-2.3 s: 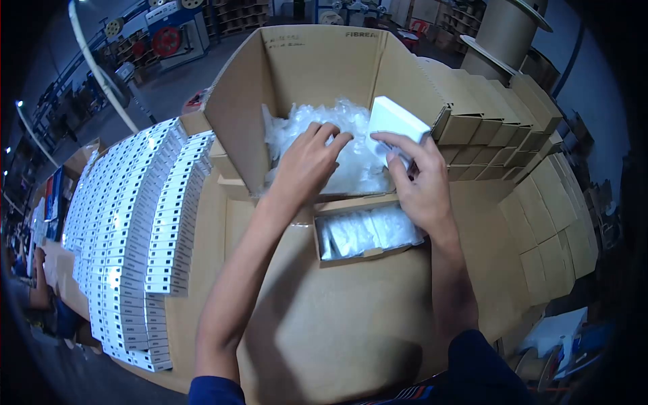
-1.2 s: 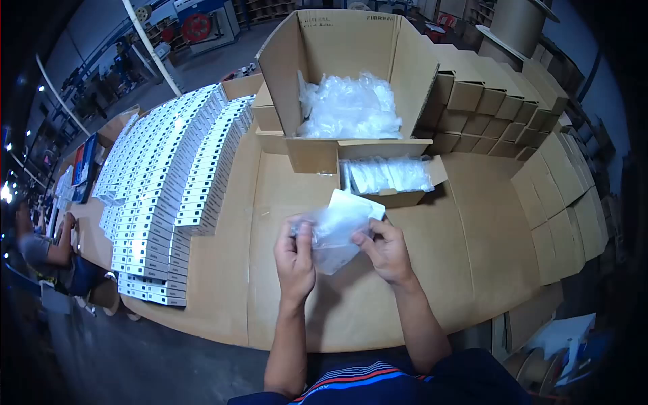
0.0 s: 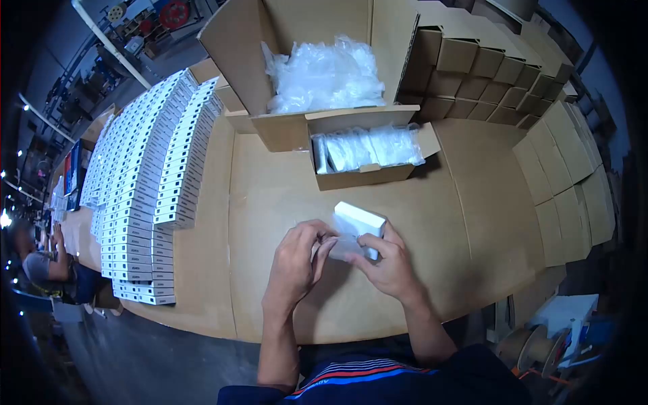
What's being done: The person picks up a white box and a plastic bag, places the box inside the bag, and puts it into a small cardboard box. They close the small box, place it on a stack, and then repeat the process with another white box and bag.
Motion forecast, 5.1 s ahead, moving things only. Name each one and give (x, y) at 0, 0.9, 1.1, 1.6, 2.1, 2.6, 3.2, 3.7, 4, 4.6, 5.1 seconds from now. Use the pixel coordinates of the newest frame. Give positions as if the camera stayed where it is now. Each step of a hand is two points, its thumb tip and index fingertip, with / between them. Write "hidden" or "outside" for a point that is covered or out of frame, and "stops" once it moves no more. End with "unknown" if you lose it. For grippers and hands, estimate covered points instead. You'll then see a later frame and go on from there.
small white box: (358, 227) (362, 227) (394, 201) (328, 214) (324, 223) (324, 223) (336, 244) (342, 245) (336, 248) stops
clear plastic bag: (343, 248) (324, 245) (333, 248) (337, 248) (336, 253) (328, 242) (335, 237) (340, 240) (334, 244) (324, 247) (331, 248)
left hand: (333, 238)/(325, 234) (336, 262)/(320, 236) (337, 265)/(321, 244) (341, 263)/(319, 235) (309, 243)/(315, 229) (293, 237)/(302, 221) (288, 243)/(285, 210) (315, 235)/(323, 234) (307, 232)/(319, 238) (299, 234)/(306, 235) (321, 260)/(316, 240)
right hand: (349, 253)/(359, 246) (355, 257)/(353, 246) (397, 214)/(403, 187) (351, 223)/(333, 223) (332, 204)/(315, 207) (351, 230)/(351, 225) (365, 220)/(364, 217) (354, 230)/(350, 223) (335, 241)/(338, 234) (333, 259)/(325, 245) (339, 259)/(337, 241)

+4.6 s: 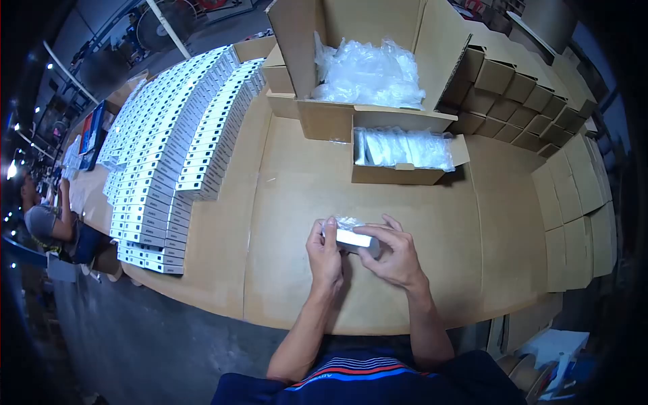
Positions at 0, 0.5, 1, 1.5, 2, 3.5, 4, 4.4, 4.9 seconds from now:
small white box: (354, 241) (360, 237) (368, 208) (377, 141) (372, 139) (374, 148) hidden hidden hidden
clear plastic bag: (351, 236) (360, 237) (368, 209) (376, 142) (371, 140) (374, 148) hidden hidden hidden
small brown cardboard box: (402, 155) (402, 155) (402, 155) (402, 155) (402, 155) (402, 155) (402, 157) (399, 202) (398, 203)
left hand: (330, 219)/(336, 221) (351, 247)/(349, 226) (360, 226)/(347, 187) (382, 176)/(354, 129) (380, 177)/(352, 132) (383, 176)/(355, 130) (384, 179)/(364, 134) (386, 227)/(352, 172) (392, 214)/(352, 160)
right hand: (362, 247)/(356, 232) (369, 247)/(370, 229) (392, 217)/(395, 205) (380, 159)/(383, 141) (370, 154)/(375, 144) (416, 188)/(435, 161) (426, 182)/(440, 146) (415, 232)/(443, 193) (400, 226)/(445, 181)

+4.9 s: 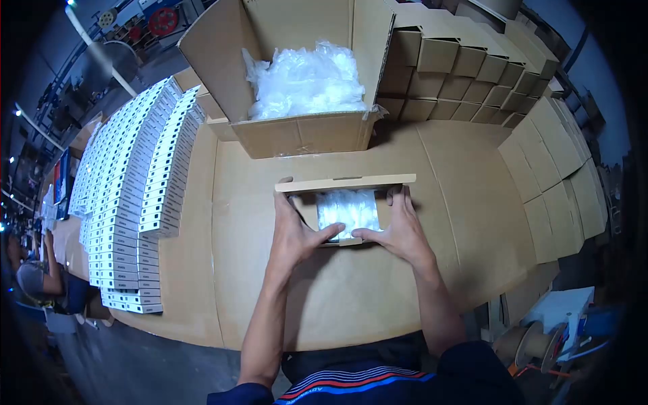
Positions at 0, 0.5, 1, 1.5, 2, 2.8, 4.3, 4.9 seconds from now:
small brown cardboard box: (346, 212) (350, 214) (349, 217) (351, 213) (351, 213) (346, 213) (352, 205) (452, 229)
left hand: (342, 225)/(290, 177) (318, 231)/(299, 219) (313, 244)/(315, 234) (341, 255)/(342, 242) (345, 253)/(345, 250) (335, 246)/(335, 232) (340, 232)/(327, 217) (405, 239)/(404, 201)
right hand: (352, 235)/(396, 178) (369, 230)/(392, 208) (359, 256)/(362, 248) (402, 234)/(405, 221) (405, 226)/(410, 217) (363, 243)/(363, 230) (368, 232)/(393, 204) (461, 270)/(497, 240)

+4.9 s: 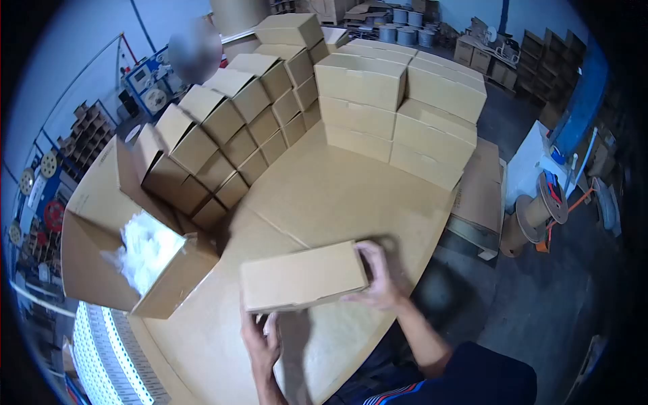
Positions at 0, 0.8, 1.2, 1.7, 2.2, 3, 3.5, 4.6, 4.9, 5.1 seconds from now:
small brown cardboard box: (304, 276) (445, 106) (445, 104) (434, 98) stops
small brown cardboard box: (290, 29) (290, 29) (290, 29) (290, 29) (283, 28) (273, 22) (276, 331) (246, 370) (247, 368) (237, 347)
left hand: (273, 314)/(249, 290) (404, 101)/(408, 72) (401, 98)/(405, 72) (318, 47)/(313, 24) (294, 47)/(290, 22) (270, 29)/(255, 20) (248, 347)/(240, 315) (254, 396)/(199, 385) (221, 399)/(202, 383) (203, 386)/(211, 366)
right hand: (340, 299)/(358, 244) (471, 127)/(491, 106) (471, 129)/(488, 110) (349, 51)/(354, 33) (297, 36)/(306, 14) (266, 76)/(295, 32) (307, 327)/(271, 297) (266, 348)/(256, 331) (273, 364)/(261, 337) (255, 345)/(244, 313)

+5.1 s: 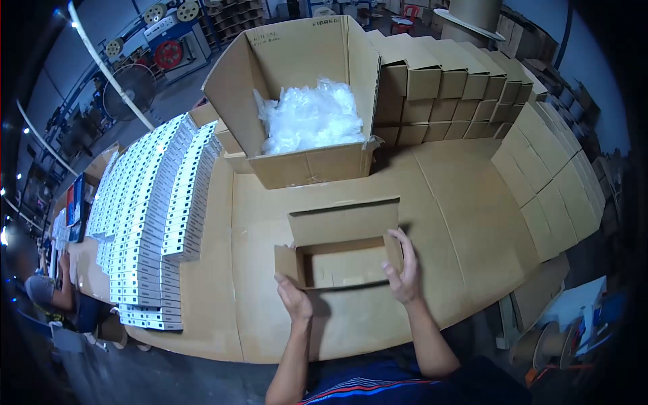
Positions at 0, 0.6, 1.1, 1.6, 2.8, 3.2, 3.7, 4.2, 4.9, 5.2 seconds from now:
small brown cardboard box: (344, 257) (341, 188) (347, 185) (340, 176) stops
small white box: hidden hidden hidden (164, 255) (202, 249) (310, 118) (336, 71) (336, 107) (371, 147) (376, 159)
clear plastic bag: hidden hidden hidden hidden hidden hidden (296, 100) (292, 117) (324, 171) (338, 171)
left hand: (275, 272)/(291, 259) (301, 198)/(294, 191) (350, 214)/(349, 203) (218, 269)/(209, 257) (229, 274)/(219, 266) (275, 146)/(270, 135) (291, 79)/(290, 78) (218, 95)/(240, 90) (289, 181)/(274, 189) (338, 168)/(322, 148)
right hand: (384, 265)/(394, 232) (376, 177)/(382, 158) (398, 177)/(397, 179) (270, 230)/(259, 213) (221, 257)/(214, 242) (324, 135)/(312, 130) (332, 91)/(328, 78) (319, 117)/(320, 119) (358, 178)/(358, 178) (359, 191)/(365, 188)

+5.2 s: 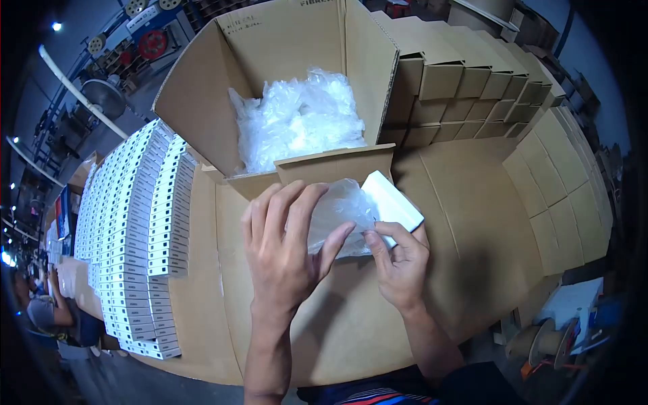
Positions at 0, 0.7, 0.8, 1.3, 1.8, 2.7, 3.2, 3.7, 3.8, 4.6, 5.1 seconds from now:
small white box: (391, 208) (382, 238) (387, 234) (392, 236) (324, 262) (324, 255) (330, 259) (330, 271) (329, 273) (328, 293) (334, 306)
clear plastic bag: (338, 218) (333, 255) (322, 241) (323, 253) (337, 274) (343, 289) (338, 275) (332, 261) (333, 264) (331, 283) (336, 297)
left hand: (338, 218)/(316, 198) (303, 202)/(306, 214) (243, 246)/(272, 193) (340, 274)/(322, 250) (347, 289)/(333, 259) (300, 263)/(320, 251) (292, 258)/(298, 231) (289, 262)/(296, 230) (290, 265)/(288, 231) (305, 279)/(320, 281) (331, 302)/(316, 272)
right hand: (364, 235)/(371, 230) (365, 259)/(369, 251) (368, 254)/(373, 248) (402, 247)/(389, 225) (363, 248)/(348, 251) (353, 257)/(346, 219) (371, 257)/(368, 252) (347, 271)/(364, 223) (347, 275)/(358, 230) (371, 294)/(365, 295) (344, 305)/(342, 288)

